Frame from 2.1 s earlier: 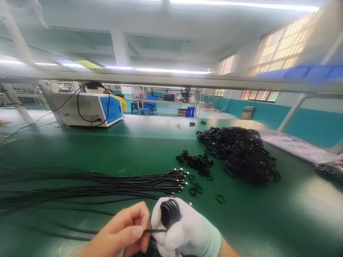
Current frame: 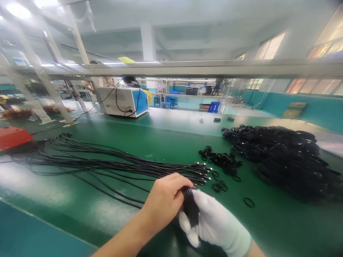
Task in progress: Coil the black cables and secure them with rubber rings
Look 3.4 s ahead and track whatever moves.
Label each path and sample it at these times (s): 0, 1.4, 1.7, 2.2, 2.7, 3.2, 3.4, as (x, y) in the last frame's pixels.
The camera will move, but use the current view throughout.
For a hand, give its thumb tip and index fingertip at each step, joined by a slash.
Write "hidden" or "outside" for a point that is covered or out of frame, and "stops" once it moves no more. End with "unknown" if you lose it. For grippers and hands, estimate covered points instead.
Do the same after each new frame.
black cable: (190, 206) (183, 195) (182, 193) (180, 197) (178, 200) stops
left hand: (179, 191)/(195, 188) (184, 183)/(179, 185) (181, 199)/(179, 198) (172, 195)/(179, 188) (170, 190)/(179, 186) (173, 199)/(181, 184) (174, 198)/(181, 184)
right hand: (194, 196)/(181, 209) (178, 203)/(175, 188) (177, 210)/(175, 191) (179, 213)/(171, 196) (177, 204)/(170, 193) (182, 194)/(172, 195) (181, 200)/(173, 197)

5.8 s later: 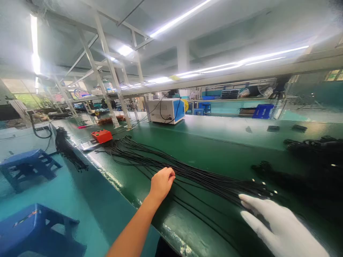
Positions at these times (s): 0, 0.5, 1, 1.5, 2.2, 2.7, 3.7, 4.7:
black cable: hidden hidden (195, 158) (220, 181) (252, 192) (274, 232) (275, 235) (274, 232)
left hand: (174, 177)/(175, 178) (188, 173)/(187, 169) (190, 154)/(189, 155) (269, 236)/(268, 232) (229, 195)/(231, 199) (264, 222)/(262, 226) (265, 216)/(258, 214) (235, 200)/(237, 208)
right hand: (247, 212)/(244, 198) (257, 198)/(251, 189) (278, 194)/(259, 177) (254, 228)/(246, 238) (320, 194)/(296, 191) (276, 193)/(253, 190) (284, 237)/(247, 229) (291, 216)/(264, 205)

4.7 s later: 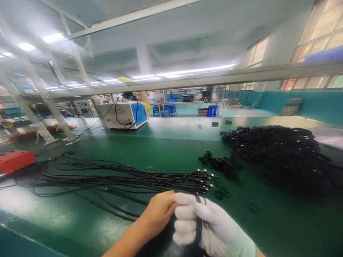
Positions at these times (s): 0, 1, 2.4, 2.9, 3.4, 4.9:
black cable: (199, 223) (192, 222) (187, 229) (189, 245) (189, 228) (198, 244)
right hand: (201, 207)/(189, 202) (192, 207)/(180, 199) (183, 227)/(182, 225) (186, 239)/(171, 250) (186, 234)/(171, 247) outside

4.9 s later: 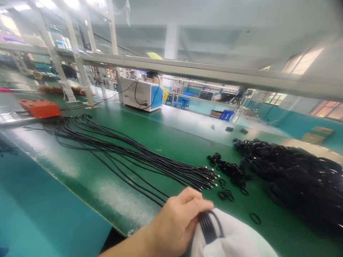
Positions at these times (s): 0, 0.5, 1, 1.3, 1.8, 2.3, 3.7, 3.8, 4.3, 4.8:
black cable: (210, 227) (206, 233) (199, 220) (196, 210) (196, 208) (193, 205) (220, 197) (217, 194) (234, 183) (227, 185)
left hand: (198, 215)/(215, 209) (197, 216)/(215, 221) (186, 202)/(202, 207) (187, 196)/(201, 200) (188, 196)/(191, 190) (185, 193)/(188, 195) (220, 175)/(214, 177) (215, 177)/(209, 177) (207, 175)/(201, 176) (210, 175)/(205, 177)

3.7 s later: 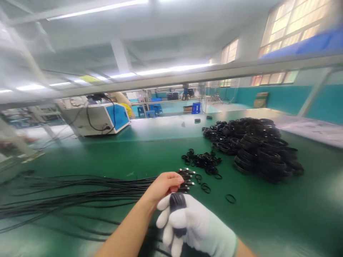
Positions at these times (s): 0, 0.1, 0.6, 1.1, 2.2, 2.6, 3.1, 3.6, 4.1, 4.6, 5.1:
black cable: (178, 213) (176, 211) (193, 186) (191, 189) (177, 199) (180, 204) (171, 213) (173, 215) (175, 225) (169, 210) (165, 216)
black rubber ring: hidden hidden (169, 189) (173, 190) (159, 194) (166, 220) (172, 228) hidden hidden hidden hidden
left hand: (184, 181)/(182, 184) (180, 185)/(176, 187) (169, 189)/(167, 191) (171, 189)/(169, 192) (158, 191)/(158, 198) (161, 228)/(162, 228) (168, 241)/(174, 202) (158, 222)/(163, 233) (165, 213)/(162, 211) (164, 211)/(166, 194) (156, 207)/(170, 193)
right hand: (169, 224)/(159, 209) (170, 218)/(162, 206) (183, 183)/(182, 176) (179, 186)/(183, 179) (169, 205)/(167, 193) (173, 221)/(168, 206) (163, 234)/(164, 196) (168, 239)/(160, 213) (174, 249)/(164, 216) (160, 220)/(160, 199) (162, 234)/(154, 205)

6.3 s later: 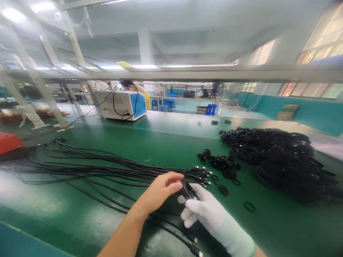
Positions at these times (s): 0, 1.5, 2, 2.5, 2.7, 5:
black cable: hidden hidden hidden (147, 158) (168, 154) (197, 212)
left hand: (182, 185)/(185, 177) (136, 187)/(137, 187) (135, 181)/(136, 175) (137, 154)/(144, 155) (141, 143)/(145, 144) (179, 208)/(182, 213)

